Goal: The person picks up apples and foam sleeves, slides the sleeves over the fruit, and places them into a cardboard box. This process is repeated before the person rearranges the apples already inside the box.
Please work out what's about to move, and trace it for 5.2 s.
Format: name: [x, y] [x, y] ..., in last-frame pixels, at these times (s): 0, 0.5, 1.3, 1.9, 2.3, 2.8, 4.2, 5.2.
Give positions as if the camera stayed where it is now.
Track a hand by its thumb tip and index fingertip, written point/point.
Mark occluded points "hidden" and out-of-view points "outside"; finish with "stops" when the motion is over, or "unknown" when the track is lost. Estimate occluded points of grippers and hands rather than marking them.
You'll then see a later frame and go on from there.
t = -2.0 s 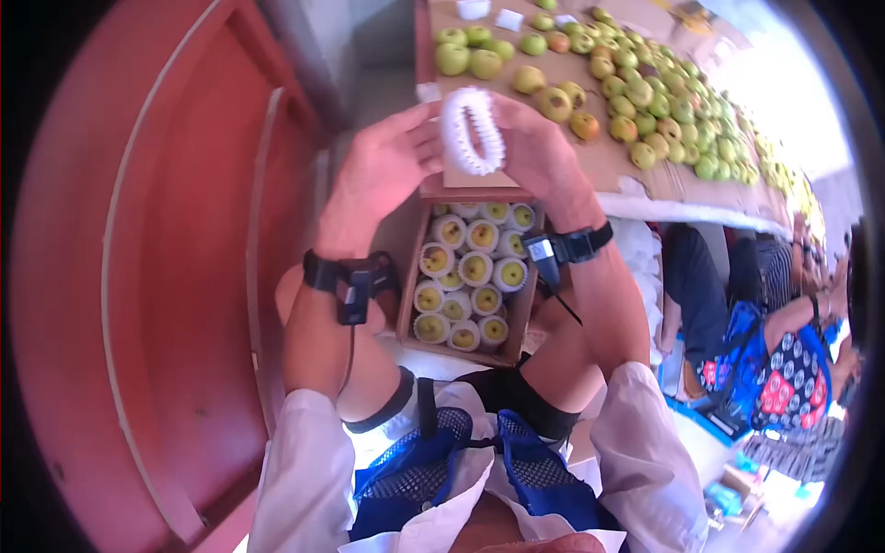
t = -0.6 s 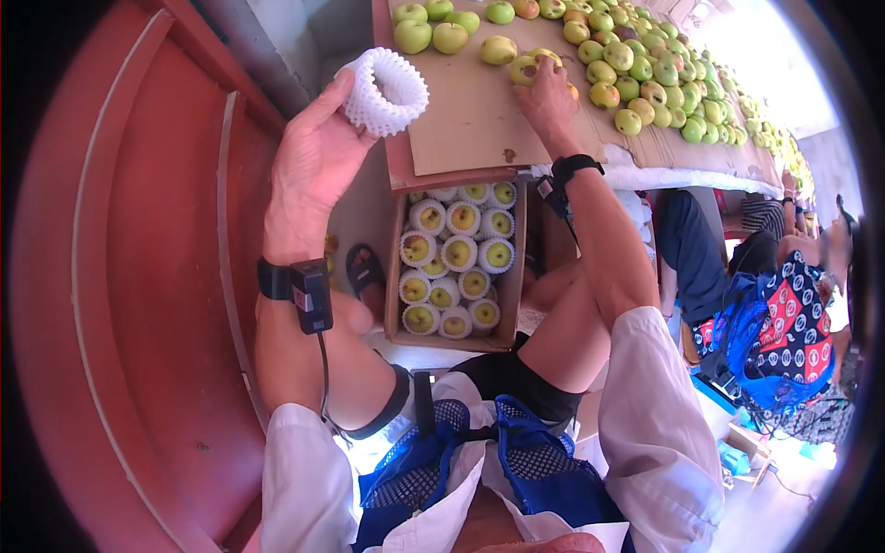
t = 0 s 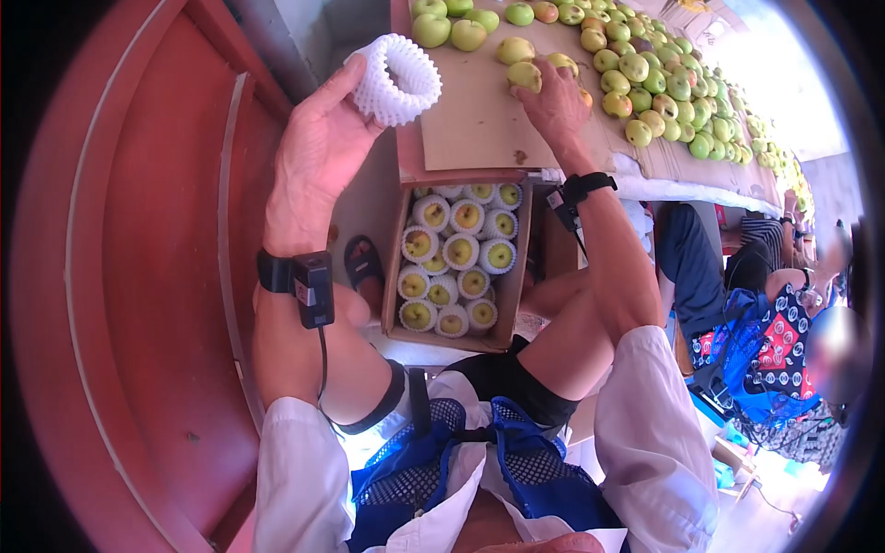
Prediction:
white foam net sleeve: [396, 80] [388, 79] [408, 72] [472, 85] [497, 86] [498, 85] [477, 118] [474, 105]
yellow-green apple: [526, 76] [513, 74] [480, 119] [490, 124] [490, 124] [490, 124] [479, 114] [477, 99]
left hand: [350, 61]/[374, 50] [343, 59]/[366, 49] [372, 53]/[393, 43] [435, 56]/[462, 54] [471, 61]/[493, 59] [460, 75]/[475, 68] [450, 98]/[458, 100] [447, 90]/[458, 88]
right hand: [522, 89]/[539, 62] [504, 87]/[525, 55] [482, 140]/[483, 91] [514, 65]/[484, 74] [529, 59]/[500, 63] [541, 68]/[529, 71] [505, 93]/[502, 104] [510, 75]/[508, 82]

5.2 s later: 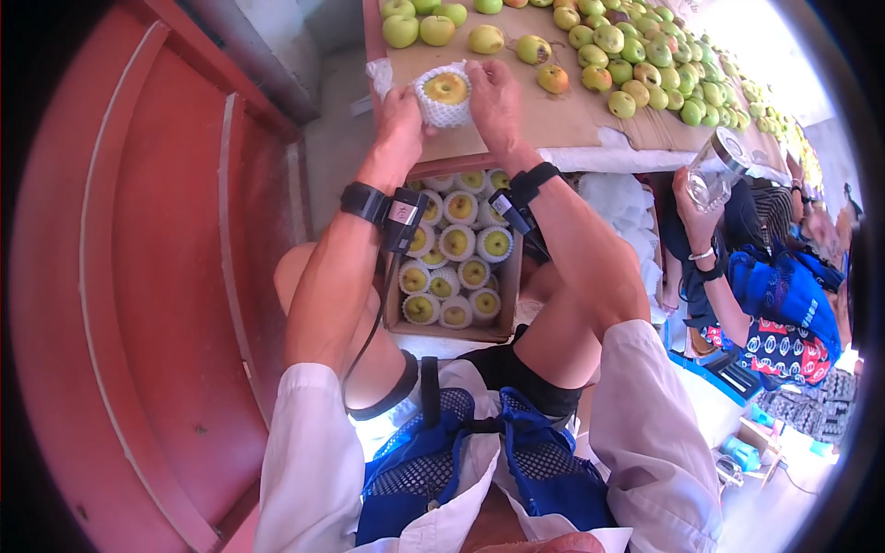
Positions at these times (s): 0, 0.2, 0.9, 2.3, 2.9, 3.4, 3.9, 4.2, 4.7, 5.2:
white foam net sleeve: [444, 98] [446, 93] [471, 83] [431, 173] [433, 153] [483, 113] [516, 102] [514, 109] [509, 111] [497, 116]
yellow-green apple: [445, 91] [449, 87] [480, 87] [434, 176] [436, 148] [491, 102] [531, 94] [531, 103] [526, 105] [510, 112]
glass jar with metal lid: [715, 169] [715, 169] [715, 169] [709, 153] [536, 25] [304, 102] [304, 163] [310, 174] stops
left hand: [416, 87]/[427, 84] [421, 87]/[433, 83] [433, 63]/[438, 66] [734, 186]/[725, 207] outside/[549, 34] [284, 112]/[296, 129] [308, 175]/[317, 182] [315, 184]/[325, 191] [319, 187]/[328, 190] [286, 201]/[294, 197]
right hand: [473, 64]/[474, 71] [480, 71]/[478, 75] [469, 122]/[500, 57] [444, 219]/[442, 145] [428, 184]/[429, 121] [475, 124]/[489, 81] [507, 112]/[530, 79] [501, 115]/[533, 83] [497, 119]/[523, 86] [491, 127]/[507, 89]

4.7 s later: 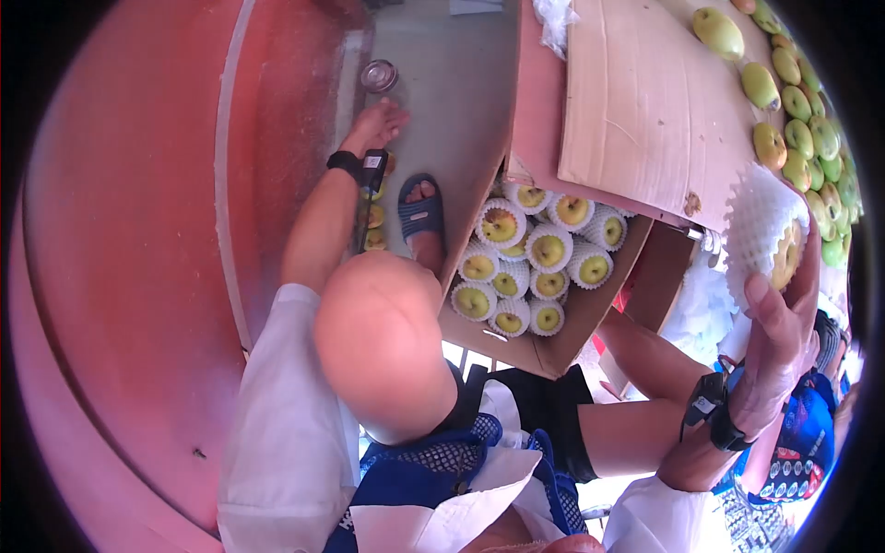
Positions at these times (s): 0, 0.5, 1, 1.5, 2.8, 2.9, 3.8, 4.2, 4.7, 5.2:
white foam net sleeve: [762, 238] [761, 264] [796, 387] [800, 332] [637, 333] [622, 336] [545, 318] [548, 294] [559, 298] [555, 297]
yellow-green apple: [784, 253] [790, 300] [803, 430] [818, 373] [655, 370] [640, 374] [549, 327] [550, 301] hidden hidden
left hand: [385, 99]/[396, 105] [330, 128]/[344, 122] [792, 380]/[744, 236] [786, 261]/[766, 190] [664, 280]/[676, 230] [660, 302]/[677, 247] [639, 307]/[612, 208] [643, 297]/[616, 171] [671, 216]/[630, 109] [674, 232]/[633, 106]
right hand: [763, 280]/[781, 191] [758, 315]/[779, 202] [737, 394]/[796, 214] [807, 345]/[811, 222] [618, 311]/[716, 230] [613, 311]/[698, 234] [545, 333]/[561, 296] [556, 309]/[563, 288] [559, 310]/[573, 290] [554, 310]/[566, 291]

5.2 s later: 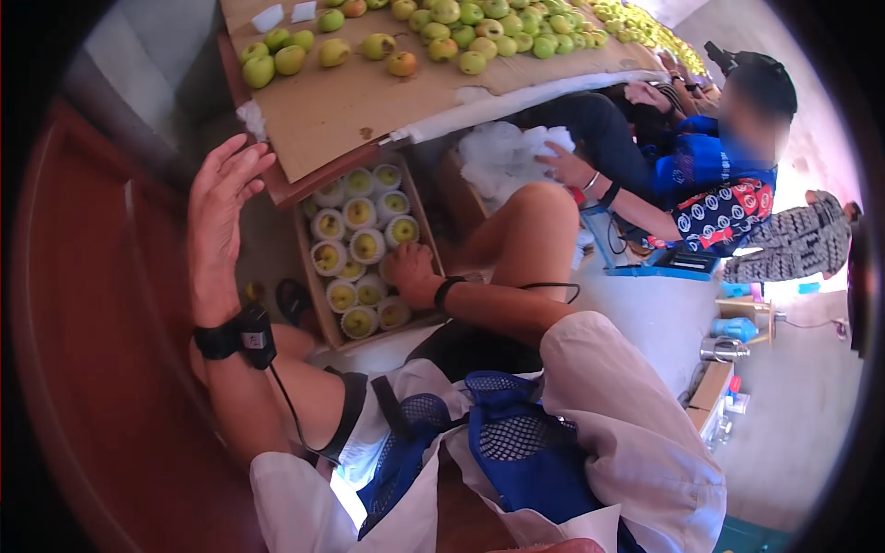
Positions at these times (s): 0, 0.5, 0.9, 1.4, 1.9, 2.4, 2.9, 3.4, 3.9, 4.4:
white foam net sleeve: hidden hidden hidden hidden hidden [514, 194] [514, 194] [528, 203] [491, 129] [402, 111]
left hand: [249, 149]/[247, 138] [220, 170]/[222, 153] [241, 144]/[246, 130] [198, 140]/[201, 124] [205, 135]/[208, 120] [226, 123]/[229, 114] [232, 123]/[234, 114] [270, 117]/[275, 106] [427, 123]/[434, 122] [403, 121]/[376, 100]
right hand: [404, 278]/[400, 261] [366, 292]/[367, 271] [500, 297]/[492, 284] [537, 259]/[531, 257] [535, 225]/[532, 221] [536, 207]/[533, 203] [523, 212]/[525, 202] [534, 198]/[526, 186] [505, 121]/[492, 107] [410, 102]/[415, 85]

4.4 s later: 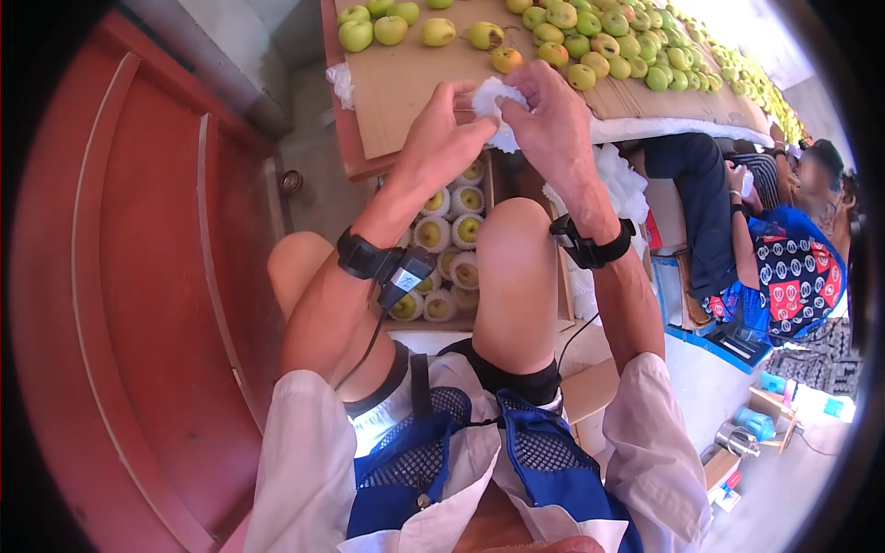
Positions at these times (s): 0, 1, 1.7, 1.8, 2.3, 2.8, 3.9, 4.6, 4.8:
white foam net sleeve: [498, 108] [417, 90] [406, 72] [411, 74] [425, 80] [424, 82] [345, 62] [302, 70] [292, 72]
yellow-green apple: [437, 32] [437, 32] [437, 32] [437, 32] [437, 32] [437, 32] [437, 32] [408, 36] [400, 33]
left hand: [496, 119]/[474, 90] [402, 87]/[411, 59] [388, 77]/[385, 58] [395, 74]/[393, 56] [373, 50]/[405, 57] [387, 58]/[411, 48] [302, 51]/[318, 37] [250, 72]/[271, 50] [243, 76]/[262, 55]
right hand: [508, 101]/[516, 85] [432, 57]/[434, 78] [424, 44]/[407, 51] [430, 47]/[412, 50] [456, 48]/[436, 54] [453, 60]/[434, 64] [455, 29]/[459, 4] [408, 54]/[402, 17] [408, 28]/[397, 16]

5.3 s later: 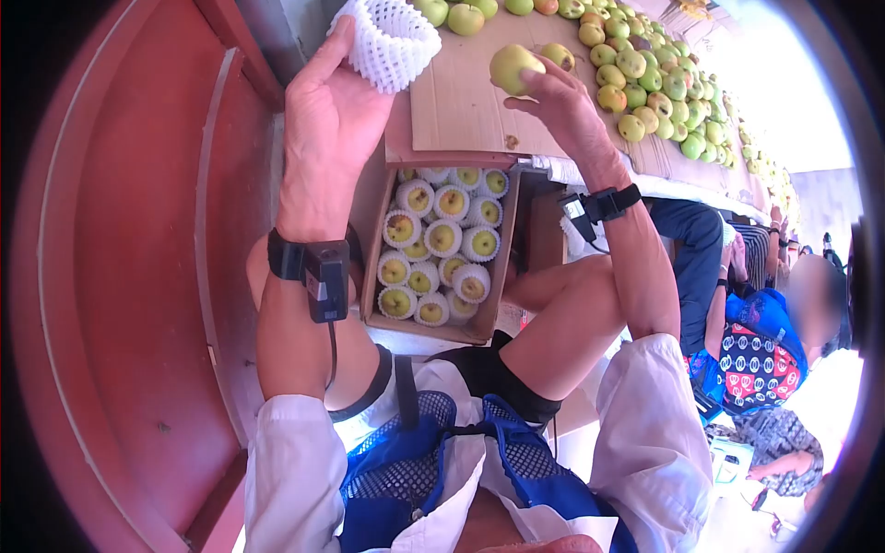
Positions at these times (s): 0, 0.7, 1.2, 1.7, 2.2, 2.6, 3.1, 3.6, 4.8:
white foam net sleeve: [387, 40] [453, 55] [495, 73] [513, 75] [509, 93] [500, 102] [498, 106] [504, 98] [515, 75]
yellow-green apple: [516, 71] [497, 106] [523, 107] [523, 107] [523, 107] [523, 107] [520, 98] [525, 91] [539, 66]
left hand: [336, 2]/[367, 2] [420, 31]/[443, 26] [464, 50]/[485, 58] [480, 51]/[500, 48] [485, 69]/[493, 69] [475, 78]/[477, 84] [472, 77]/[468, 84] [477, 73]/[476, 79] [482, 45]/[490, 57]
right hand: [533, 71]/[514, 58] [493, 124]/[503, 80] [543, 60]/[511, 62] [550, 65]/[524, 66] [536, 79]/[525, 85] [523, 82]/[518, 92] [527, 83]/[525, 89] [530, 73]/[529, 79] [544, 46]/[536, 50]

